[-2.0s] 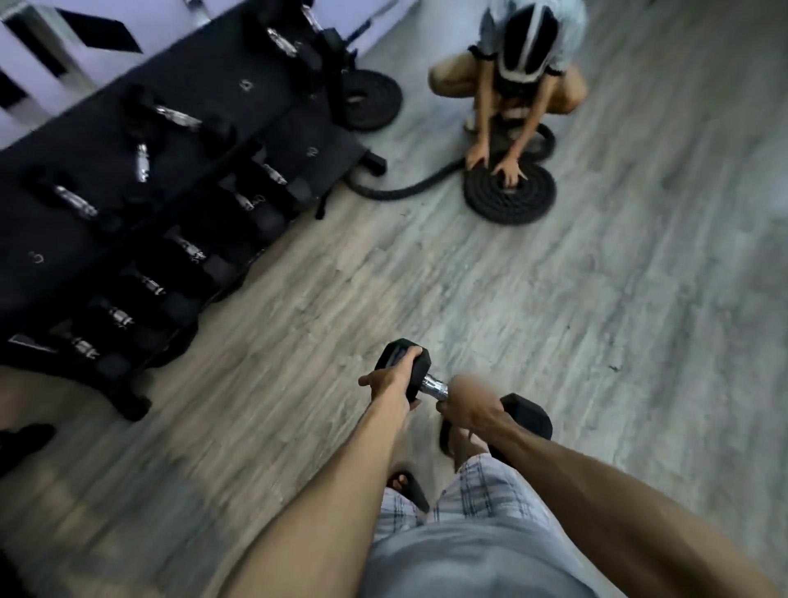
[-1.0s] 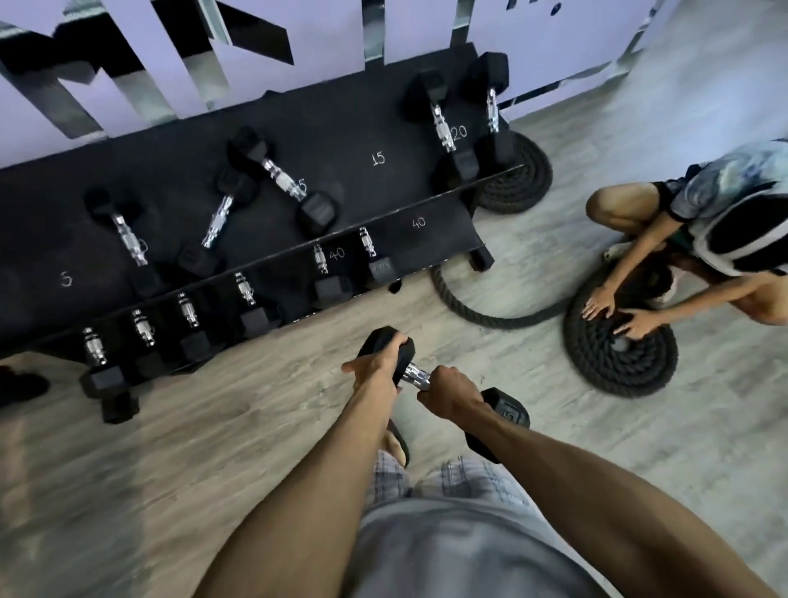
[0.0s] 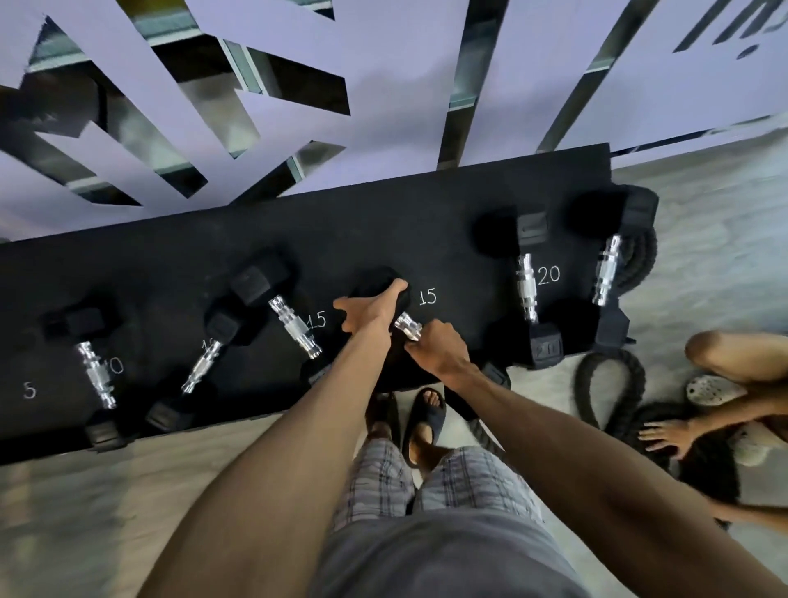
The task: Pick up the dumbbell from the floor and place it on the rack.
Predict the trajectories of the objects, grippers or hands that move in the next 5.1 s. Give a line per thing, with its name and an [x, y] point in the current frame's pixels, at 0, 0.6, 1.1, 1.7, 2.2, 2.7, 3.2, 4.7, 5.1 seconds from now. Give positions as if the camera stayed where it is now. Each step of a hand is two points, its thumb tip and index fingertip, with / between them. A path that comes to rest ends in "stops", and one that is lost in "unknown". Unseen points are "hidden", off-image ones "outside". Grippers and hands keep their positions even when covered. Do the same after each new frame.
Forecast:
black hex dumbbell marked 15: [431, 342] [411, 308] [406, 313] stops
left hand: [406, 279]/[354, 301] [396, 256]/[350, 274] [386, 262]/[340, 289] [465, 303]/[464, 317] [545, 273]/[554, 287] [615, 240]/[614, 241] [632, 245]/[626, 242] [535, 265]/[513, 274] [531, 257]/[528, 262]
right hand: [411, 344]/[422, 341] [397, 314]/[406, 314] [392, 319]/[402, 316] [478, 316]/[474, 317] [610, 256]/[611, 263] [604, 282]/[615, 279] [587, 284]/[589, 283] [541, 308]/[543, 304] [522, 306]/[526, 299]

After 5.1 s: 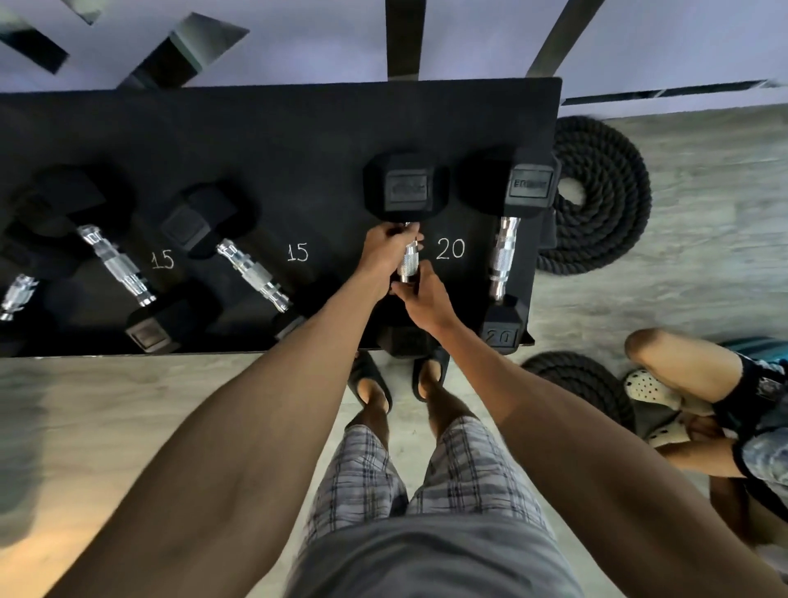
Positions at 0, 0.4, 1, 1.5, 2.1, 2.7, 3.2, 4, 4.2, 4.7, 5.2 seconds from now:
black hex dumbbell marked 20: [502, 258] [502, 258] [502, 258] [502, 258] [505, 257] [514, 236] [513, 230] [510, 258] stops
black hex dumbbell marked 20: [408, 256] [403, 256] [388, 237] [386, 261] stops
left hand: [414, 226]/[416, 232] [408, 219]/[410, 229] [391, 201]/[394, 211] [380, 243]/[363, 245] [524, 228]/[513, 233] [523, 204]/[527, 210] [522, 200]/[528, 209] [446, 260]/[445, 271] [393, 285]/[394, 295] [262, 289]/[262, 300] [250, 246]/[261, 259]
right hand: [396, 286]/[408, 277] [394, 282]/[403, 272] [378, 265]/[388, 255] [391, 291]/[402, 275] [488, 274]/[507, 268] [497, 247]/[503, 242] [496, 245]/[502, 243] [507, 273]/[501, 276] [446, 287]/[438, 296] [300, 300]/[302, 299] [261, 303]/[277, 284]

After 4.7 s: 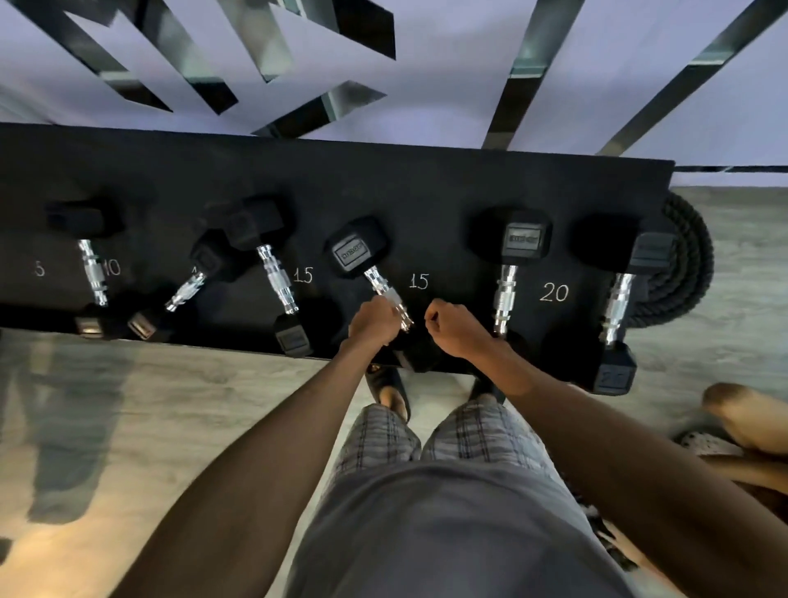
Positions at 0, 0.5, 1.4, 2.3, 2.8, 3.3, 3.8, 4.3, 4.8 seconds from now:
black hex dumbbell marked 15: [388, 296] [391, 302] [411, 276] [422, 291] stops
black hex dumbbell marked 15: [278, 280] [278, 280] [278, 280] [278, 280] [278, 280] [278, 280] [280, 278] [286, 262] [293, 279]
left hand: [398, 309]/[390, 318] [386, 272]/[387, 283] [422, 250]/[420, 264] [434, 271]/[431, 286] [336, 311]/[341, 320] [268, 282]/[267, 300] [282, 260]/[289, 268] [294, 246]/[293, 253] [301, 265]/[301, 273]
right hand: [430, 322]/[428, 322] [390, 321]/[401, 307] [400, 297]/[412, 286] [412, 314]/[424, 308] [388, 318]/[389, 314] [286, 308]/[301, 298] [278, 301]/[291, 292] [278, 286]/[292, 284] [278, 304]/[295, 302]

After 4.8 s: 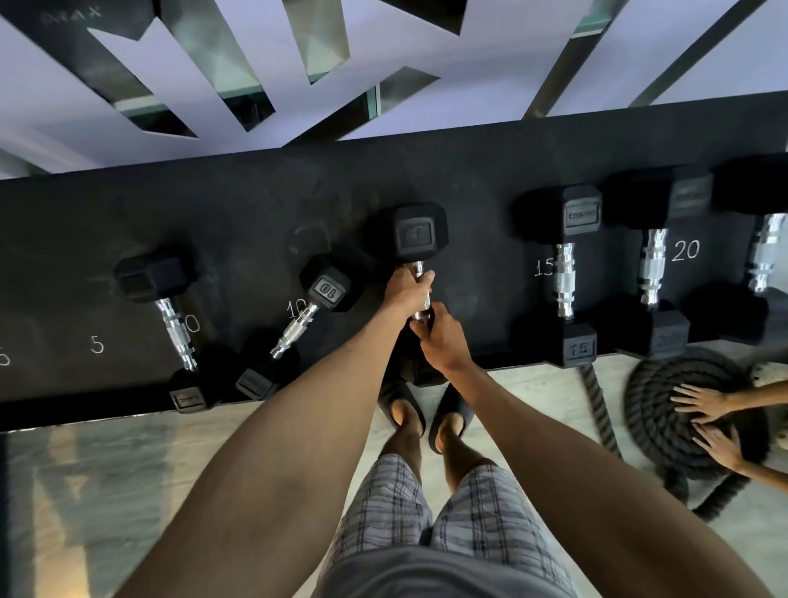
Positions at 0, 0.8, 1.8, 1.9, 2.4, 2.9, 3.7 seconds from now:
small black hex dumbbell marked 10: [294, 330] [294, 330] [297, 323] [297, 316] [293, 309] [295, 319] [295, 319]
left hand: [430, 275]/[423, 284] [287, 360]/[273, 338] [291, 348]/[289, 344] [295, 343]/[293, 339] [304, 335]/[303, 336] [262, 346]/[265, 338] [174, 304]/[185, 308]
right hand: [413, 323]/[424, 318] [334, 359]/[325, 369] [300, 309]/[294, 313] [297, 301]/[292, 307] [291, 293]/[289, 302] [285, 308]/[295, 315] [174, 356]/[185, 351]

